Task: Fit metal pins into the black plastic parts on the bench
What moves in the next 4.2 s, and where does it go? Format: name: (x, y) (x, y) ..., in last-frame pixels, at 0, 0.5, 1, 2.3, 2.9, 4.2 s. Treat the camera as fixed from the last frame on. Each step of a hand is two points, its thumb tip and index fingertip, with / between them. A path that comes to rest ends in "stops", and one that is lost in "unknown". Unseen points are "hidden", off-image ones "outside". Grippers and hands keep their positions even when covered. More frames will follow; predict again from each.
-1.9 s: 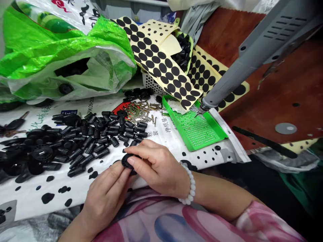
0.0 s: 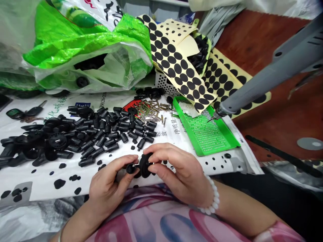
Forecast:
black plastic disc with pin: (145, 165) (137, 167) (141, 169) (147, 161) (145, 162) (134, 166)
black plastic flared sleeve: (131, 169) (131, 167) (135, 168) (140, 165) (136, 167) (128, 168)
left hand: (129, 168)/(132, 159) (134, 168)/(137, 161) (134, 168)/(142, 163) (138, 170)/(146, 157) (137, 171)/(138, 166) unknown
right hand: (153, 166)/(148, 165) (140, 174)/(136, 169) (142, 177)/(136, 160) (145, 171)/(142, 159) (139, 166)/(140, 163) (134, 175)/(127, 153)

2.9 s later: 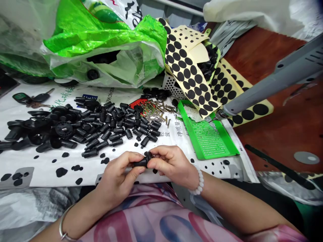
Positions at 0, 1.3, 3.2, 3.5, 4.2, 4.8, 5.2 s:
black plastic disc with pin: (149, 159) (141, 161) hidden hidden hidden hidden hidden
black plastic disc: hidden hidden hidden (139, 106) (152, 130) (148, 139) (151, 143)
small metal pin: hidden hidden hidden hidden (159, 127) (156, 139) (155, 141)
right hand: (144, 162)/(144, 160) (140, 170)/(134, 148) (164, 117)/(159, 116) unknown

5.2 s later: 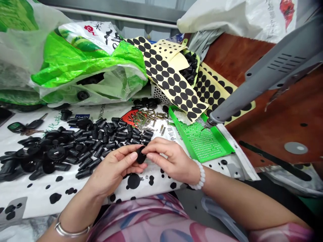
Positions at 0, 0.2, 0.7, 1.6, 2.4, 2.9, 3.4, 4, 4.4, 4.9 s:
black plastic disc: (141, 155) (140, 155) (143, 161) (143, 162) (148, 167) (164, 152) (152, 155) (143, 169) (143, 173) (146, 172)
small metal pin: (144, 153) (144, 154) (144, 156) (144, 161) (153, 157) (158, 155) hidden hidden hidden (149, 169)
black plastic flared sleeve: hidden hidden hidden hidden hidden (138, 154) (131, 159) (134, 170) (136, 175) (137, 174)
left hand: (140, 155)/(142, 147) (141, 154)/(141, 147) (141, 157)/(144, 156) (139, 166)/(146, 162) (141, 169)/(150, 165) (138, 157)/(134, 154) (134, 162)/(133, 154) (134, 172)/(141, 164) (135, 179)/(144, 173) (140, 178)/(147, 175)
right hand: (148, 156)/(141, 154) (145, 156)/(145, 152) (148, 158)/(143, 161) (137, 177)/(139, 159) (154, 165)/(151, 165) (169, 152)/(167, 153) (157, 156)/(155, 155) (150, 171)/(146, 167) (151, 176)/(146, 173) (151, 176)/(146, 167)

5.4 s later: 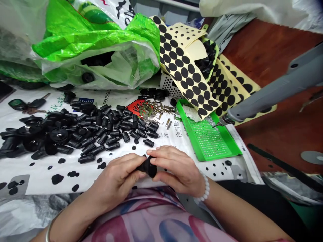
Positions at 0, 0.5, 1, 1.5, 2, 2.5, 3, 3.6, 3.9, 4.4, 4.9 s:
black plastic disc: (151, 167) (153, 165) (155, 163) (152, 158) (154, 157) (155, 164) (156, 169) (152, 157) (150, 163) (153, 181) (152, 179)
small metal pin: (157, 162) (159, 163) (161, 164) (159, 160) (158, 155) hidden hidden hidden hidden hidden hidden
black plastic flared sleeve: (143, 167) (143, 165) (148, 165) (145, 161) (148, 161) (147, 164) (148, 170) (143, 158) (141, 165) (144, 180) (143, 177)
left hand: (144, 170)/(150, 170) (147, 170)/(150, 173) (146, 169)/(153, 163) (147, 163)/(151, 162) (147, 166)/(152, 160) (148, 169)/(152, 167) (150, 174)/(152, 174) (144, 162)/(148, 153) (141, 168)/(149, 163) (146, 184)/(148, 192) (144, 179)/(150, 186)
right hand: (155, 178)/(150, 165) (157, 179)/(149, 161) (152, 175)/(155, 165) (150, 164)/(153, 158) (147, 170)/(156, 163) (153, 179)/(153, 155) (156, 179)/(150, 157) (148, 166)/(146, 156) (147, 180)/(145, 157) (152, 195)/(145, 166) (147, 191)/(144, 167)

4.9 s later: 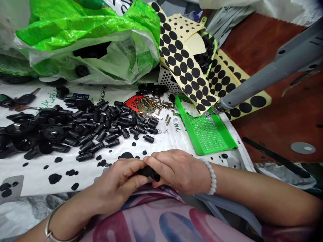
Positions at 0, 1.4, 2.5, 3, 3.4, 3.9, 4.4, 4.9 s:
black plastic disc: (154, 174) (157, 138) (136, 141) (131, 141) (135, 142) (135, 140) (139, 155) (147, 158)
black plastic flared sleeve: (145, 172) hidden hidden hidden hidden (143, 141) (149, 157) hidden
left hand: (146, 175)/(152, 181) (145, 152)/(153, 135) (136, 143)/(136, 132) (129, 147)/(132, 131) (134, 146)/(136, 131) (136, 146)/(134, 132) (141, 160)/(140, 147) (151, 164)/(151, 148)
right hand: (150, 186)/(145, 162) (152, 149)/(150, 145) (146, 145)/(142, 139) (136, 142)/(133, 151) (140, 145)/(140, 153) (141, 144)/(141, 146) (149, 162)/(139, 156) (154, 159)/(150, 152)

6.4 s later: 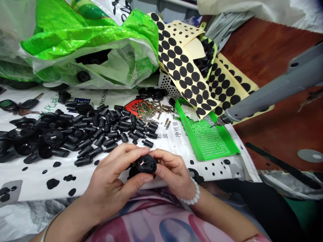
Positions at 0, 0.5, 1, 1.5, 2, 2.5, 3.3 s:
black plastic disc: (146, 165) (145, 162) (141, 165) (144, 161) (145, 163) (144, 164) (152, 175)
small metal pin: (142, 163) (142, 161) (138, 163) (140, 159) (142, 160) (142, 161) (147, 171)
left hand: (147, 171)/(149, 152) (148, 169)/(145, 154) (142, 176)/(145, 143) (146, 168)/(143, 148) (146, 169)/(148, 152) (149, 170)/(147, 154) (143, 172)/(158, 157)
right hand: (154, 167)/(146, 158) (150, 173)/(149, 158) (148, 174)/(147, 160) (151, 170)/(153, 156) (157, 165)/(145, 162) (151, 174)/(149, 160) (154, 180)/(150, 166)

